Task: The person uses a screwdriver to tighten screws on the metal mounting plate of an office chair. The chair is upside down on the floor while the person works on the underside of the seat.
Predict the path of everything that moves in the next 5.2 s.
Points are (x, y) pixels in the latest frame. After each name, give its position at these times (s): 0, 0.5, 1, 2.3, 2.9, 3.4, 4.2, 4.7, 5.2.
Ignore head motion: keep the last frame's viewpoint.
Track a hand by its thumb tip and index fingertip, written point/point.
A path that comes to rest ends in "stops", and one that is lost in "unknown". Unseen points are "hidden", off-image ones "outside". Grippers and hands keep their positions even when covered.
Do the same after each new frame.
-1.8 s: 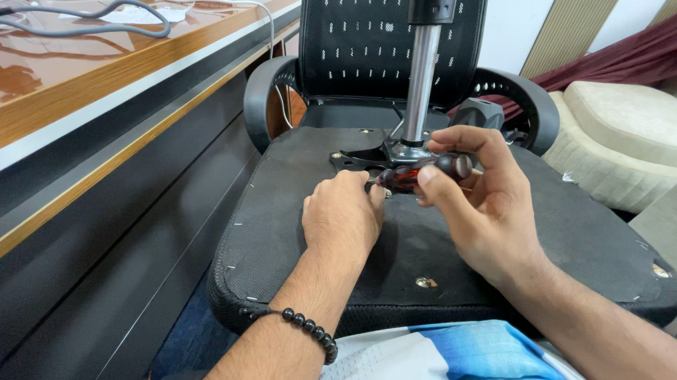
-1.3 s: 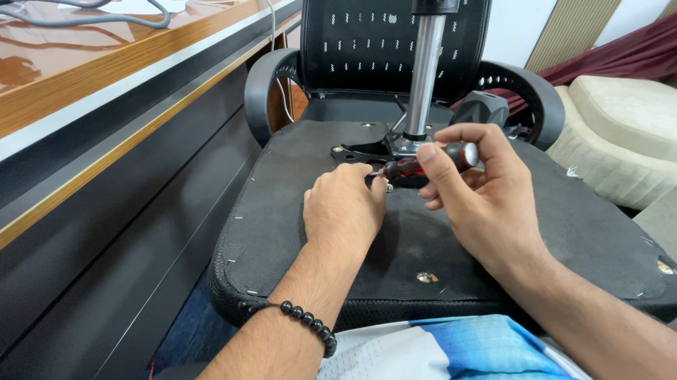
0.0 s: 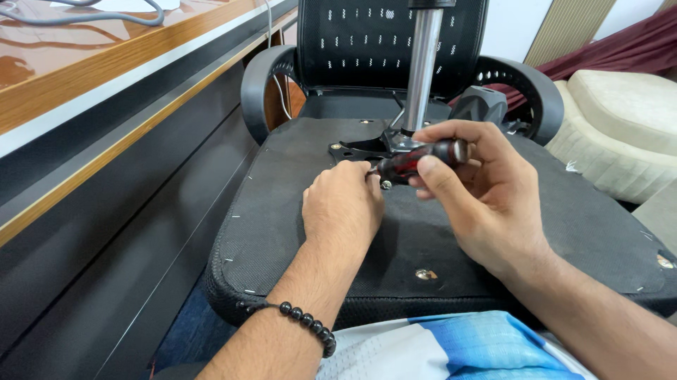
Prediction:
red and black screwdriver: (413, 161) (418, 159) (419, 159) (419, 158) stops
left hand: (375, 174)/(372, 186) (380, 176)/(370, 173) (383, 175)/(370, 171) (378, 176)/(368, 176) (380, 175)/(371, 173) (379, 175)/(368, 178) (379, 176)/(365, 181) (381, 175)/(364, 174) (382, 175)/(367, 179)
right hand: (429, 165)/(429, 140) (434, 152)/(445, 126) (436, 156)/(447, 129) (440, 153)/(442, 129) (440, 152)/(458, 117) (440, 150)/(461, 118) (449, 146)/(453, 121) (449, 154)/(456, 122) (442, 146)/(454, 129)

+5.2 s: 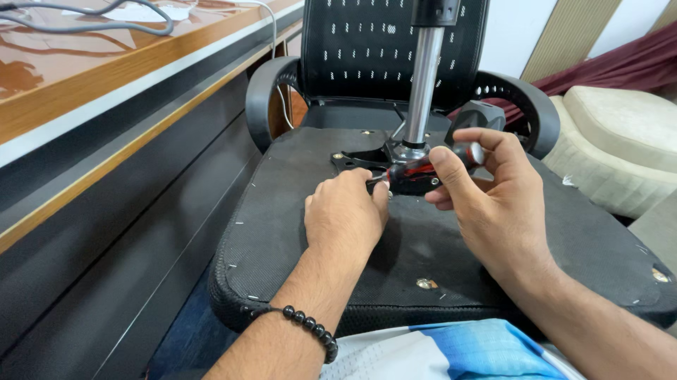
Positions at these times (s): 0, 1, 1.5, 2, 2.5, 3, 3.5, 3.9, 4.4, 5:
right hand: (444, 159)/(455, 143) (452, 149)/(455, 136) (450, 161)/(457, 130) (451, 155)/(459, 138) (451, 154)/(454, 132) (458, 158)/(459, 137) (453, 147)/(449, 135) (448, 155)/(448, 138) (444, 151)/(449, 136) (440, 151)/(452, 145)

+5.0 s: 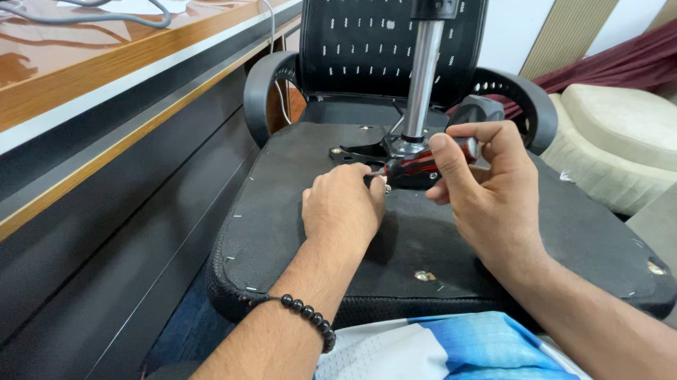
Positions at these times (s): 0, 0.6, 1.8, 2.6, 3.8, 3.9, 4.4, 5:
left hand: (381, 181)/(370, 179) (382, 183)/(369, 182) (388, 178)/(367, 189) (381, 182)/(366, 191) (383, 183)/(366, 191) (383, 182)/(365, 192) (384, 181)/(365, 183) (383, 186)/(365, 188)
right hand: (439, 144)/(451, 137) (442, 155)/(448, 135) (443, 149)/(452, 123) (446, 151)/(451, 125) (444, 150)/(440, 159) (449, 143)/(439, 155) (447, 143)/(449, 152) (442, 145)/(448, 142)

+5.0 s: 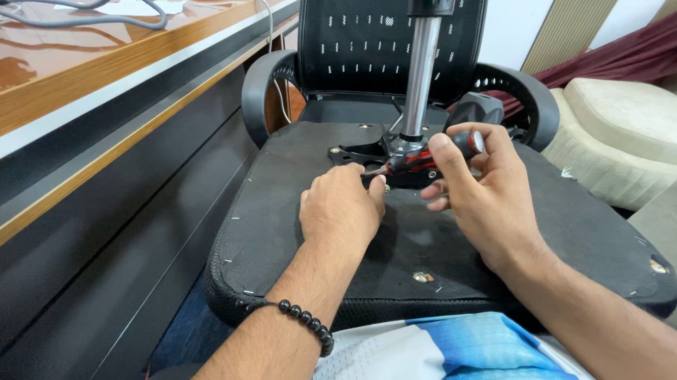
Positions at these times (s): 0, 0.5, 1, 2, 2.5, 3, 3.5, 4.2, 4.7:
red and black screwdriver: (422, 158) (423, 159) (419, 159) (419, 159) (413, 167) (409, 169) (419, 161) stops
left hand: (381, 185)/(362, 187) (382, 180)/(364, 181) (381, 181)/(363, 180) (379, 179)/(369, 181) (384, 174)/(375, 180) (384, 185)/(377, 186) (387, 178)/(384, 182) stops
right hand: (440, 143)/(446, 139) (440, 142)/(451, 138) (438, 153)/(442, 130) (431, 148)/(449, 151) (425, 155)/(436, 143) (423, 169)/(427, 136) (427, 164)/(436, 131) (438, 160)/(439, 122) (434, 156)/(430, 147)

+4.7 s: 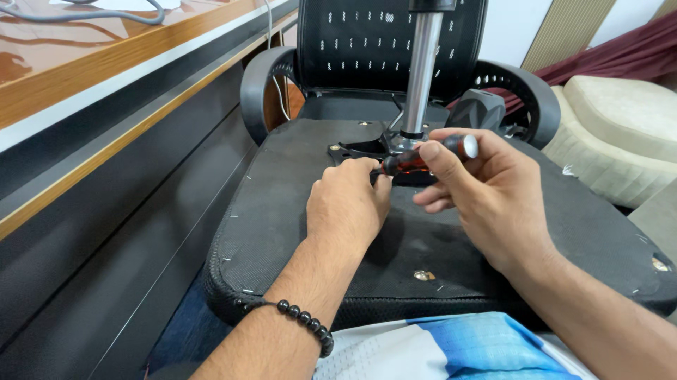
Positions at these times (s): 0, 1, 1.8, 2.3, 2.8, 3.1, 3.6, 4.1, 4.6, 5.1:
red and black screwdriver: (417, 158) (410, 163) (399, 169) (400, 172) (396, 172) (400, 176) (414, 159) (418, 159) stops
left hand: (385, 175)/(381, 176) (387, 173)/(378, 169) (384, 178)/(382, 182) (378, 194)/(377, 194) (385, 186)/(379, 185) (390, 184)/(379, 183) (386, 178)/(376, 179) (388, 181)/(375, 175) (388, 178)/(377, 179) (390, 178)/(375, 168)
right hand: (435, 153)/(431, 144) (434, 160)/(420, 144) (414, 194)/(411, 145) (414, 196)/(417, 151) (407, 199)/(403, 157) (407, 198)/(401, 162) (419, 160)/(430, 157) (435, 166)/(443, 133) (434, 171)/(439, 129) (442, 155)/(453, 125)

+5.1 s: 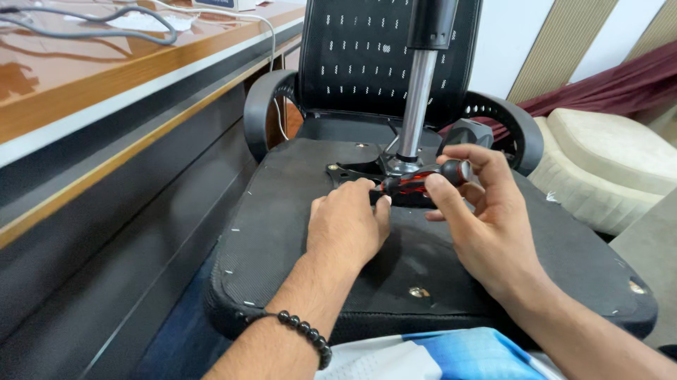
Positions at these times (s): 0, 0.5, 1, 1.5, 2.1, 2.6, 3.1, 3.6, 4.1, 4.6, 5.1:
left hand: (385, 201)/(371, 190) (386, 202)/(371, 190) (388, 201)/(376, 190) (384, 202)/(373, 191) (384, 196)/(370, 189) (382, 200)/(368, 192) (387, 202)/(371, 188) (384, 204)/(371, 198) (389, 206)/(374, 198) stops
right hand: (435, 183)/(446, 155) (438, 185)/(441, 153) (437, 179)/(449, 161) (443, 179)/(446, 161) (442, 175)/(441, 140) (436, 179)/(436, 144) (437, 183)/(439, 156) (432, 190)/(438, 159) (436, 191)/(440, 156) (423, 198)/(429, 162) (421, 177)/(444, 174)

